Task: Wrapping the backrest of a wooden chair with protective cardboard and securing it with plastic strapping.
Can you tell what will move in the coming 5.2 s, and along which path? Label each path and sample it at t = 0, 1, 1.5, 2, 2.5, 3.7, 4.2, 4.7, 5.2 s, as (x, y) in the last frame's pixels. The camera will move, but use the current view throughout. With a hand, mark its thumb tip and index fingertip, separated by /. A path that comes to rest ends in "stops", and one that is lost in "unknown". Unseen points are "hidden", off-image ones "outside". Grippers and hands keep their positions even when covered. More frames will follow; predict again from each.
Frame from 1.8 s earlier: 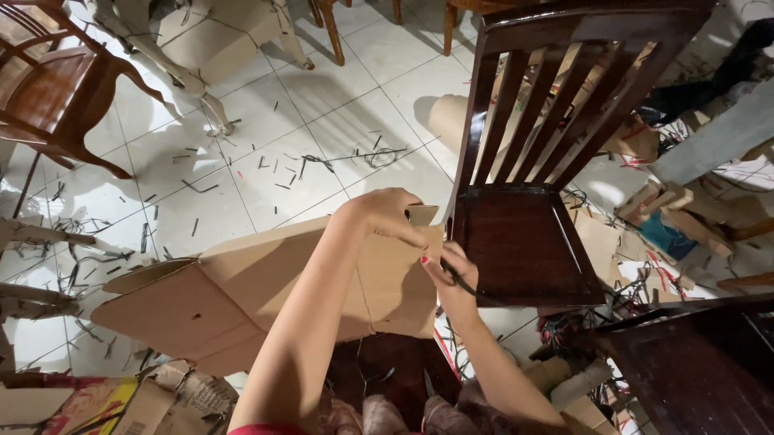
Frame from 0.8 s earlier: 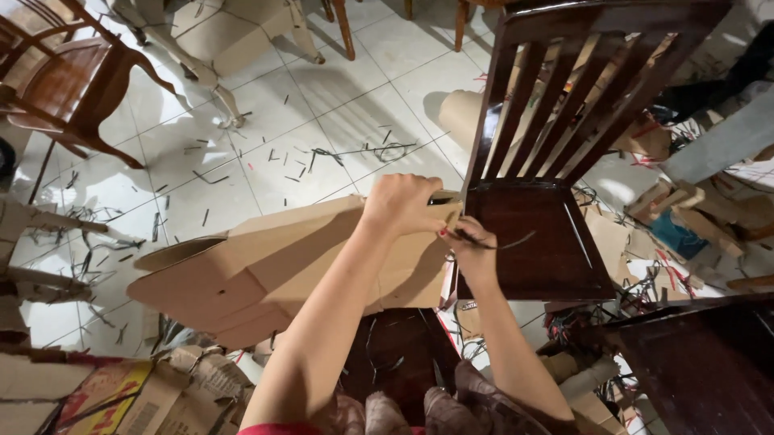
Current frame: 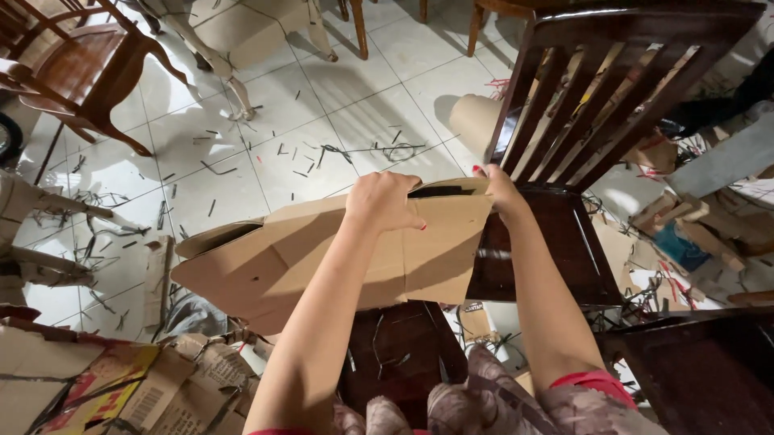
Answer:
folded brown cardboard sheet: (333, 251) (338, 254) (348, 257) stops
black plastic strap: hidden hidden (279, 206) (389, 235) (494, 263) (378, 283) (387, 300) (393, 340) (376, 307)
left hand: (427, 232)/(407, 198) (418, 225)/(403, 203) (263, 204)/(268, 206) (215, 290)/(221, 290) (247, 325)/(249, 322) (252, 351)/(255, 347) (300, 409)/(301, 422) (348, 318)/(344, 325) (347, 350)/(360, 348)
right hand: (471, 173)/(473, 176) (463, 249)/(460, 215) (448, 234)/(441, 203) (468, 226)/(466, 200) (480, 276)/(490, 270) (298, 329)/(305, 330) (354, 316)/(346, 314) (324, 416)/(314, 422) (307, 371)/(315, 375)

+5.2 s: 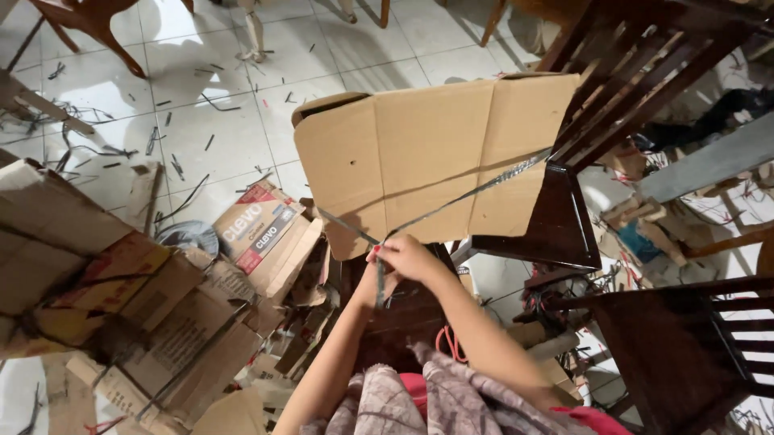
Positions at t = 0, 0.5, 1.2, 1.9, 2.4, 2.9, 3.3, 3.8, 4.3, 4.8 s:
black plastic strap: (435, 211) (463, 217) (463, 222) (454, 208) (445, 193) (438, 209) (441, 193) (444, 193) (436, 199) (445, 200)
left hand: (397, 252)/(405, 255) (353, 211)/(349, 210) (397, 210)/(390, 202) (420, 210)/(411, 232) (412, 191)/(402, 204) (407, 196)/(397, 210) (402, 213)/(398, 227) (434, 179)/(430, 195) (392, 200)/(364, 200) (421, 233)/(423, 228)
right hand: (371, 254)/(375, 262) (421, 253)/(414, 263) (422, 278)/(419, 272) (551, 141)/(532, 156) (527, 143)/(530, 164) (490, 181)/(489, 198) (454, 200)/(451, 206) (425, 207)/(425, 215) (414, 206)/(421, 208) (425, 211)/(431, 209)

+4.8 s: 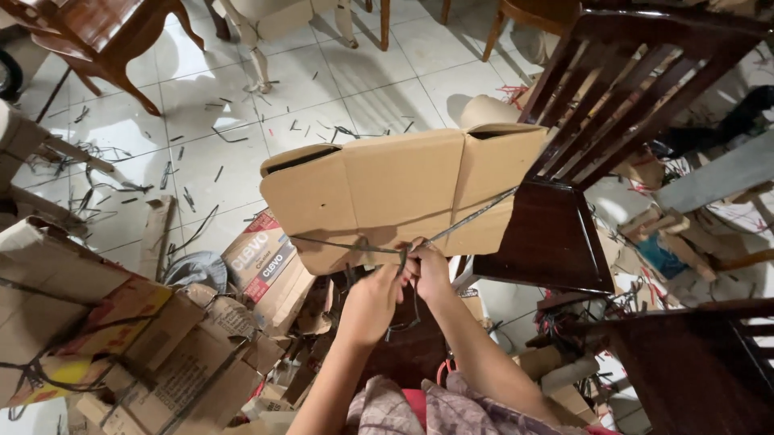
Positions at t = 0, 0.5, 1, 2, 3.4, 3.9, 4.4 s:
black plastic strap: (426, 242) (423, 250) (424, 256) (412, 223) (397, 221) (388, 226) (392, 237)
left hand: (399, 279)/(402, 273) (357, 319)/(367, 347) (395, 300)/(393, 300) (356, 218)/(353, 222) (308, 222)/(310, 220) (313, 217)/(311, 223) (315, 236)/(310, 235)
right hand: (408, 252)/(413, 250) (430, 259)/(422, 263) (403, 276)/(413, 289) (429, 256)/(430, 272) (341, 279)/(333, 275) (372, 263)/(377, 279) (374, 286)/(377, 304)

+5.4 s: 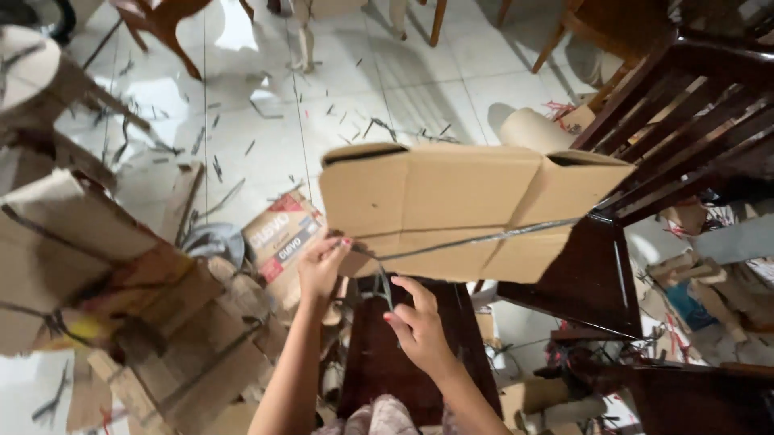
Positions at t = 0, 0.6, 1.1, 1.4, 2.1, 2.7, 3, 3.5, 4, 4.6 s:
black plastic strap: (441, 247) (368, 222) (381, 220) (386, 223) (387, 222) (392, 225) (388, 223) (388, 222) (396, 225) (390, 224)
left hand: (347, 242)/(345, 239) (320, 205)/(330, 207) (361, 186)/(364, 191) (359, 185)/(360, 184) (333, 203)/(348, 200) (336, 228)/(338, 232) (321, 232)/(325, 222) (325, 235)/(335, 226) (335, 241)/(344, 231) (332, 238)/(331, 230)
right hand: (386, 313)/(402, 323) (330, 261)/(321, 288) (332, 286)/(325, 313) (355, 291)/(343, 309) (338, 261)/(332, 268) (325, 264)/(321, 260) (340, 242)/(339, 238) (332, 234)/(338, 237) (340, 246)/(349, 250) (340, 238)/(340, 244)

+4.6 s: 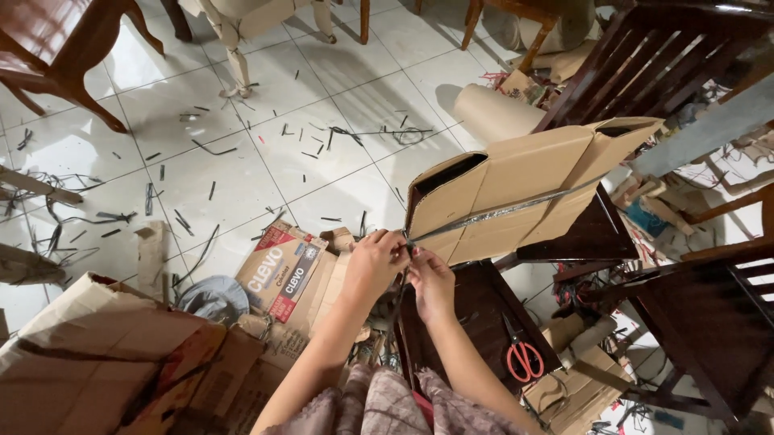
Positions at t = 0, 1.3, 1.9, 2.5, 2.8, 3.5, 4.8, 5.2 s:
left hand: (404, 253)/(402, 245) (409, 310)/(390, 320) (402, 255)/(401, 247) (405, 259)/(402, 255) (406, 265)/(402, 263) (403, 213)/(390, 224) (404, 249)/(401, 255) (395, 251)/(394, 239)
right hand: (414, 250)/(416, 256) (408, 259)/(414, 255) (421, 262)/(424, 267) (417, 265)/(417, 262) (407, 265)/(411, 258) (416, 261)/(406, 261) (386, 268)/(385, 270) (405, 259)/(405, 254)

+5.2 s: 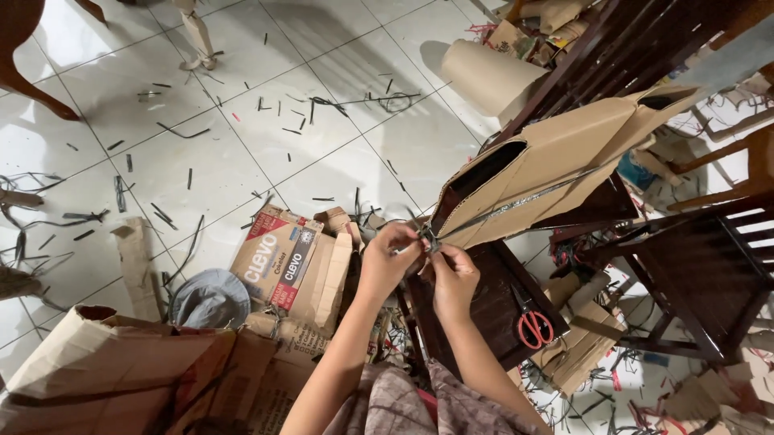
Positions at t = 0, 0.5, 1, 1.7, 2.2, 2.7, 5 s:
red-handled scissors: (531, 320) (531, 320) (531, 320) (531, 320) (531, 320) (531, 320) (489, 295)
left hand: (423, 247)/(419, 234) (411, 246)/(420, 242) (419, 195)/(414, 194) (424, 189)/(429, 185) (426, 188)/(433, 184) (439, 265)/(433, 256) (432, 252)/(428, 247)
right hand: (430, 252)/(430, 247) (434, 252)/(433, 252) (450, 280)/(438, 282) (453, 301)/(444, 312) (443, 312)/(451, 332) (433, 335)/(426, 342) (488, 285)/(489, 293)

